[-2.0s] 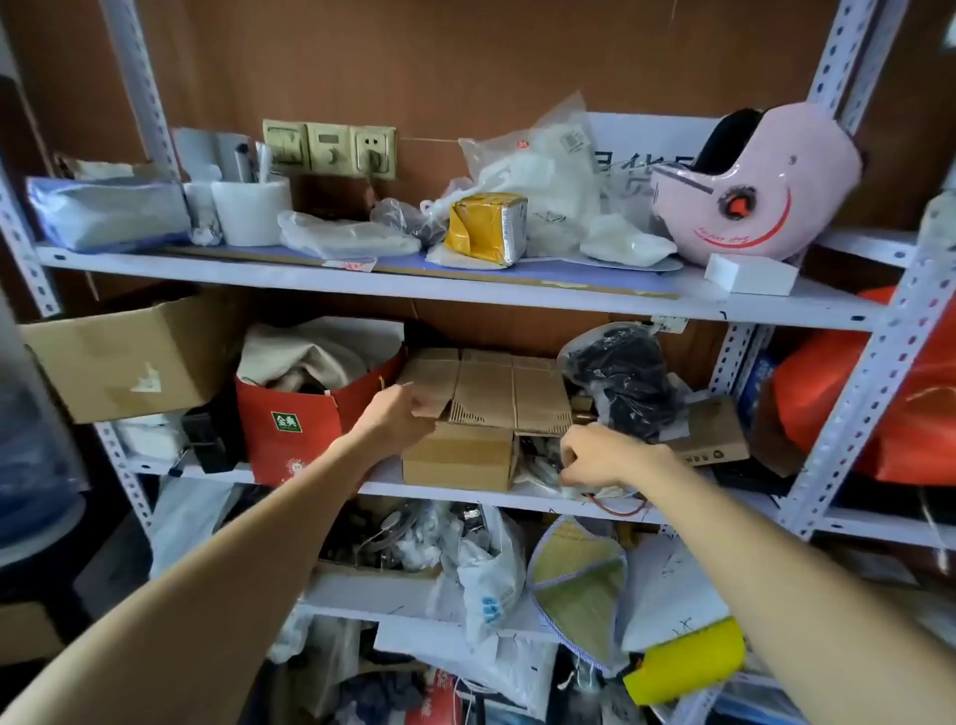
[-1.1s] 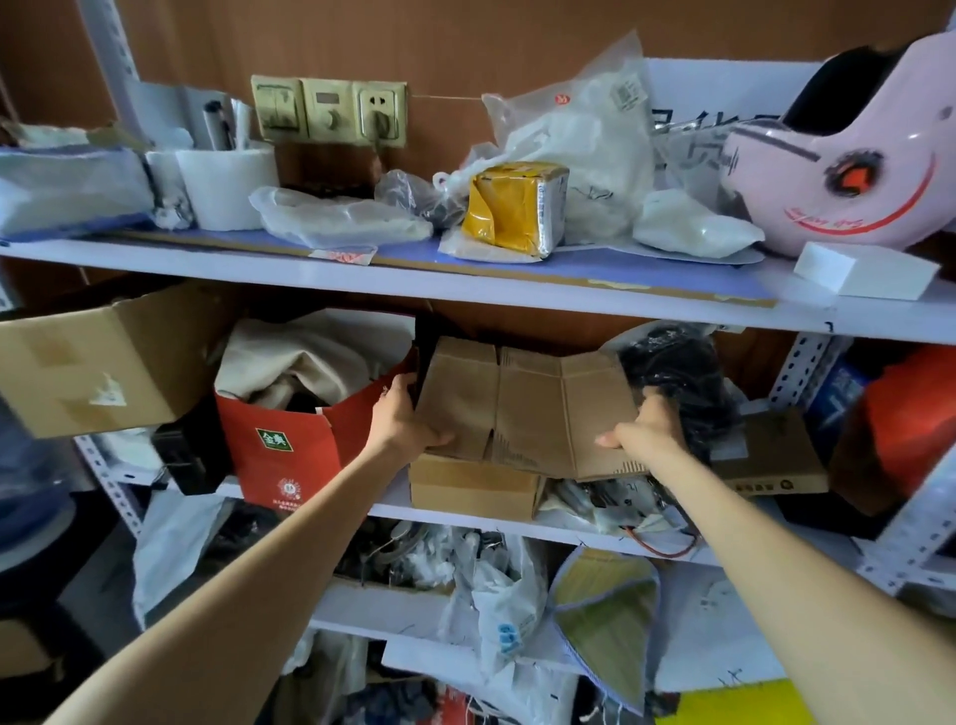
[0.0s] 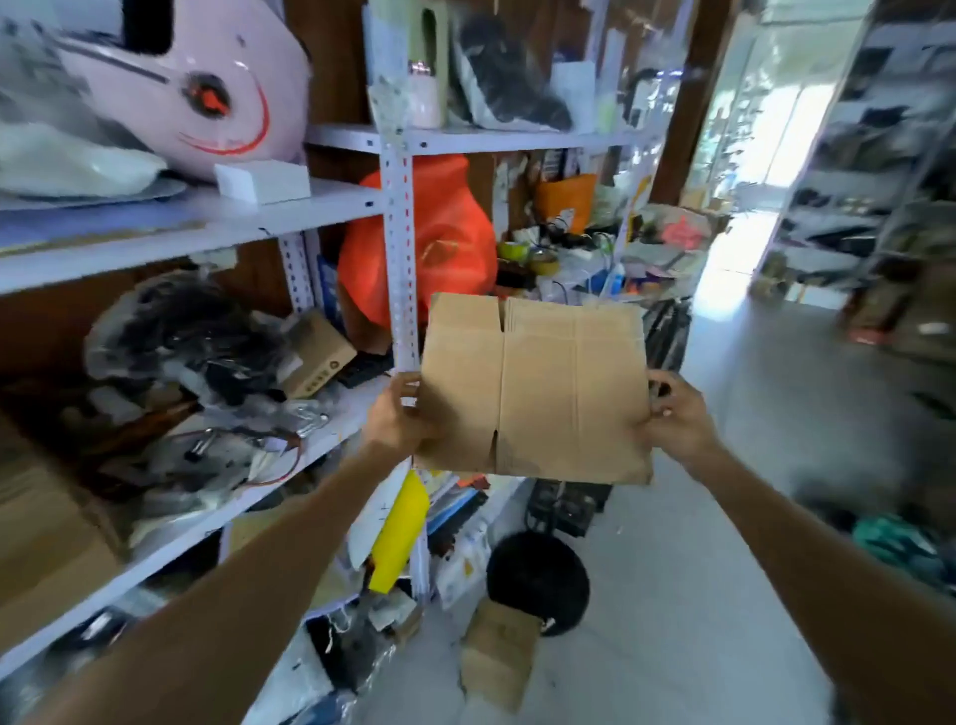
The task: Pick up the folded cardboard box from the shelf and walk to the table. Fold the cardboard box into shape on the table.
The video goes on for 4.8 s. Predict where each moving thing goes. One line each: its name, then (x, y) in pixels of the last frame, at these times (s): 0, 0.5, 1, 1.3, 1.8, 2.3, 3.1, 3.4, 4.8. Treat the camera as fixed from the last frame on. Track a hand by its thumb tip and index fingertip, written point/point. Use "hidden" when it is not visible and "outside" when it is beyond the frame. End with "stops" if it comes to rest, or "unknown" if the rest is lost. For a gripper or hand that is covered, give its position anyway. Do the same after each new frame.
brown cardboard box: (533, 390) outside outside outside hidden hidden outside outside outside
left hand: (448, 427)/(428, 385) outside outside outside outside outside outside outside outside
right hand: (642, 428)/(647, 386) outside outside unknown

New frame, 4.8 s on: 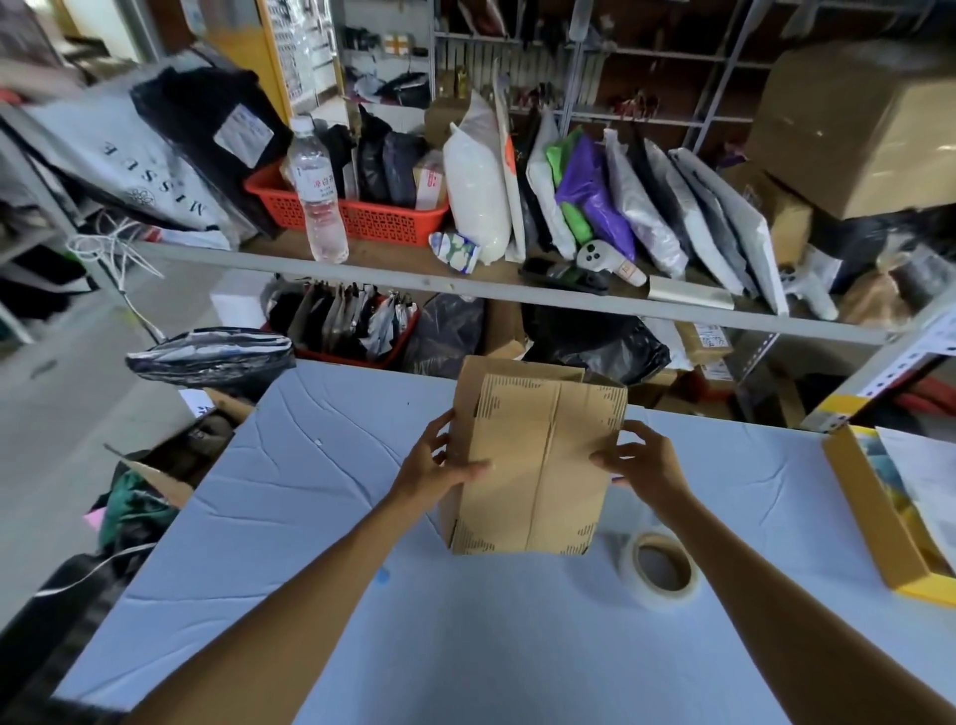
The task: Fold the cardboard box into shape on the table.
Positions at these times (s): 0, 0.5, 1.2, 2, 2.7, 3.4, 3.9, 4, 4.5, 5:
brown cardboard box: (532, 460) (527, 470) (526, 473) (520, 482) (523, 484) (524, 487) (517, 475) (515, 477) (524, 486) (516, 502)
left hand: (496, 465)/(462, 411) (482, 484)/(456, 429) (482, 465)/(463, 432) (467, 454)/(460, 457) (470, 467)/(460, 406) (475, 460)/(465, 443) (469, 453)/(458, 445) (468, 457)/(457, 450) (471, 465)/(462, 452) (465, 479)/(452, 465)
right hand: (593, 462)/(604, 434) (584, 478)/(597, 455) (573, 483)/(589, 433) (571, 471)/(578, 473) (572, 477)/(586, 414) (575, 468)/(582, 438) (567, 464)/(575, 439) (565, 469)/(575, 445) (575, 477)/(584, 448) (573, 499)/(577, 466)

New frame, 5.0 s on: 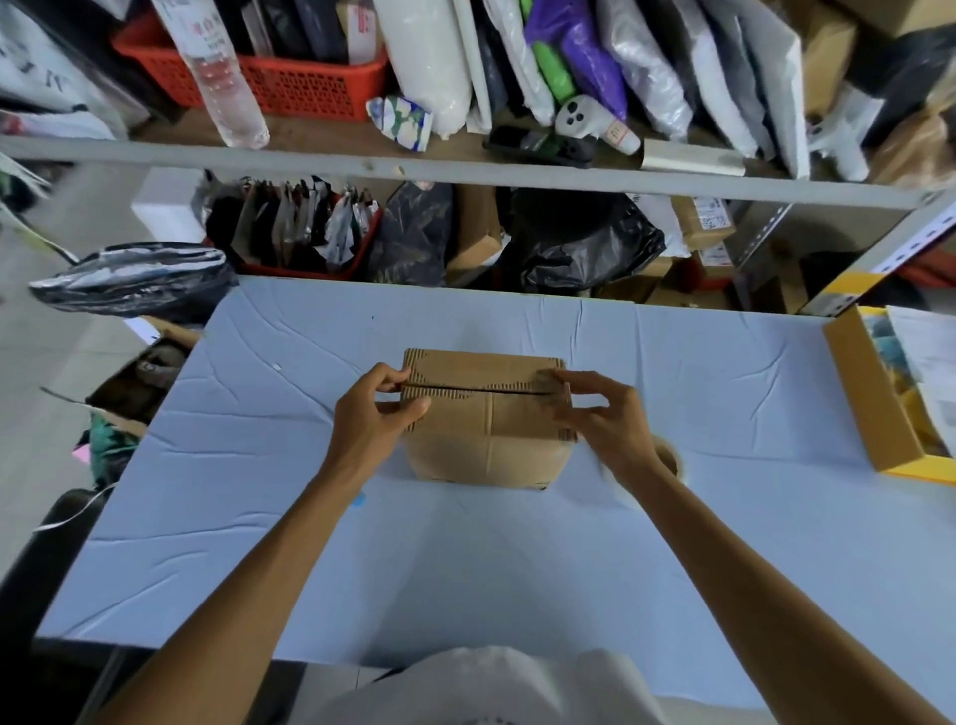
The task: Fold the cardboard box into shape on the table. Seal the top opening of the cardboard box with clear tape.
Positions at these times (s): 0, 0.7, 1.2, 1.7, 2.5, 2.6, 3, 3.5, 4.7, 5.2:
roll of clear tape: (654, 465) (654, 465) (654, 465) (654, 465) (647, 445) (643, 413) (614, 308) (554, 327) (607, 373) (639, 369)
left hand: (427, 399)/(411, 384) (426, 394)/(406, 369) (425, 396)/(407, 373) (427, 400)/(408, 384) (426, 401)/(415, 358) (438, 385)/(438, 349) (517, 276)/(513, 258) (469, 312)/(470, 308) (453, 299)/(457, 290) (406, 314)/(403, 310)
right hand: (549, 412)/(554, 375) (560, 401)/(556, 369) (555, 406)/(551, 373) (560, 397)/(554, 375) (633, 476)/(634, 453) (644, 436)/(638, 403) (630, 344)/(608, 270) (569, 350)/(548, 319) (579, 346)/(641, 376) (566, 350)/(649, 357)

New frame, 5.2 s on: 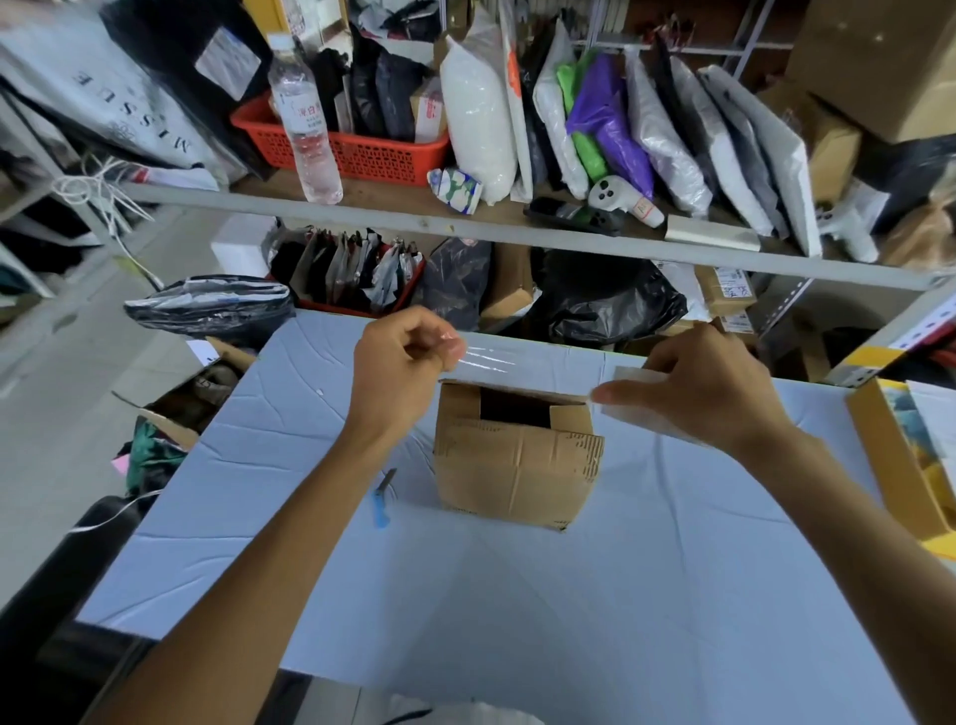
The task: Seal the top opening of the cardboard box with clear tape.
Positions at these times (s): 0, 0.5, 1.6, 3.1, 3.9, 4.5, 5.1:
roll of clear tape: (654, 405) (647, 406) (649, 450) (637, 448) (651, 457) (646, 438) (639, 427)
left hand: (455, 346)/(455, 342) (460, 342)/(445, 340) (423, 392)/(415, 387) (444, 414)/(430, 384) (453, 413)/(444, 374) (455, 396)/(455, 394) (456, 391)/(454, 394)
right hand: (591, 386)/(664, 398) (623, 385)/(655, 402) (631, 441)/(640, 450) (590, 429)/(644, 429) (590, 437)/(585, 382) (586, 433)/(583, 407) (589, 394)/(602, 405)

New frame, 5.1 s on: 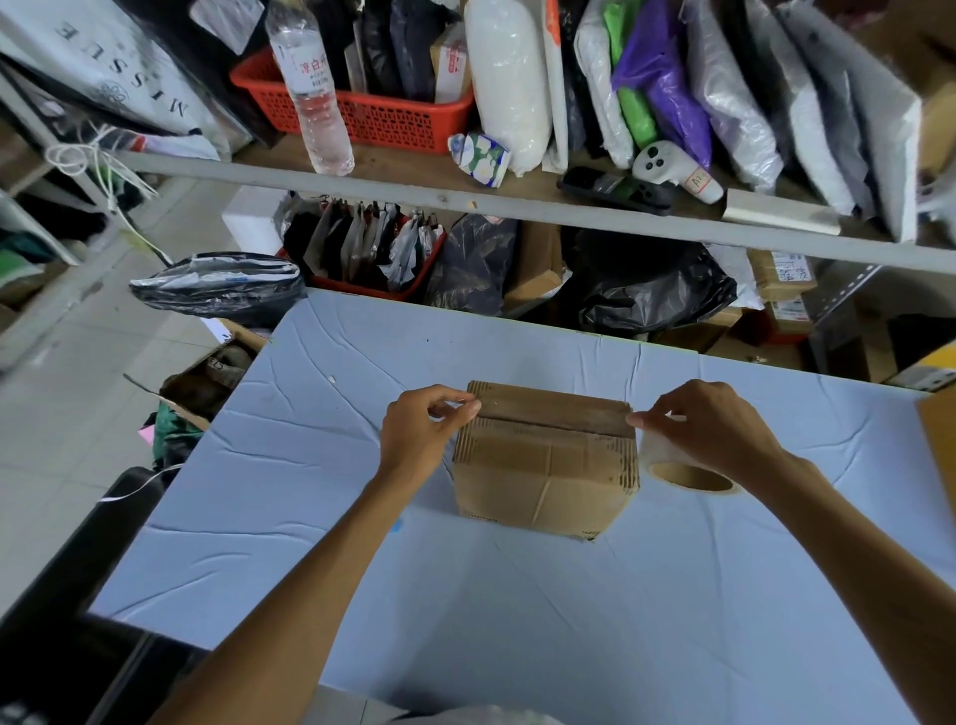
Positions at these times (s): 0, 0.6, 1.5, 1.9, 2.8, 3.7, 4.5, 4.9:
brown cardboard box: (544, 459) (545, 457) (553, 461) (554, 461) (544, 456) (524, 446) (526, 443) (524, 432)
roll of clear tape: (690, 457) (687, 454) (695, 472) (696, 478) (680, 480) (662, 472) (678, 495) (678, 524)
left hand: (475, 398)/(473, 400) (480, 397)/(474, 399) (485, 410)/(458, 395) (469, 410)/(460, 406) (498, 392)/(468, 415) (594, 450)/(601, 428) (624, 490)/(609, 436) (597, 474)/(601, 428)
right hand: (627, 405)/(641, 417) (613, 428)/(646, 421) (618, 428)/(656, 433) (619, 434)/(655, 438) (608, 435)/(642, 443) (609, 427)/(626, 434) (662, 467)/(651, 450) (648, 484)/(641, 469)

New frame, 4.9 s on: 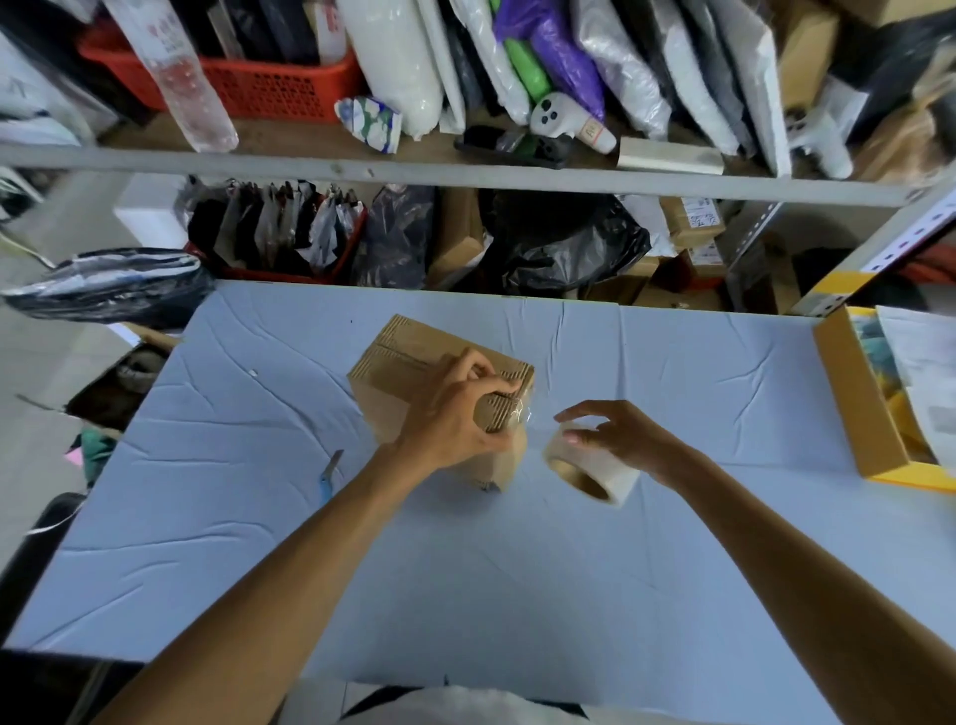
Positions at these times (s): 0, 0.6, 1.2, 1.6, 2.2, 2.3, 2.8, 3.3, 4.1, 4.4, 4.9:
brown cardboard box: (441, 398) (443, 382) (445, 380) (438, 376) stops
roll of clear tape: (590, 465) (573, 494) (583, 530) (565, 509) (557, 507) (556, 504) (556, 504) (556, 499) (570, 504) stops
small blue-handled knife: (327, 481) (327, 481) (327, 481) (327, 481) (327, 481) (328, 481) (330, 478) (378, 504) (464, 434) (460, 444) (452, 435)
left hand: (508, 428)/(511, 384) (480, 419)/(503, 375) (475, 419)/(502, 378) (464, 414)/(489, 371) (381, 379)/(388, 361) (346, 411)/(354, 392) (341, 481)/(320, 481) (381, 480)/(397, 488) (493, 416)/(478, 435) (484, 430)/(478, 446) (472, 422)/(452, 451)
right hand: (559, 431)/(554, 419) (550, 471)/(549, 462) (540, 473)/(544, 484) (542, 468)/(547, 473) (527, 457)/(537, 469) (526, 455)/(536, 465) (520, 459)/(533, 466) (518, 454)/(530, 459) (532, 457)/(546, 464) stops

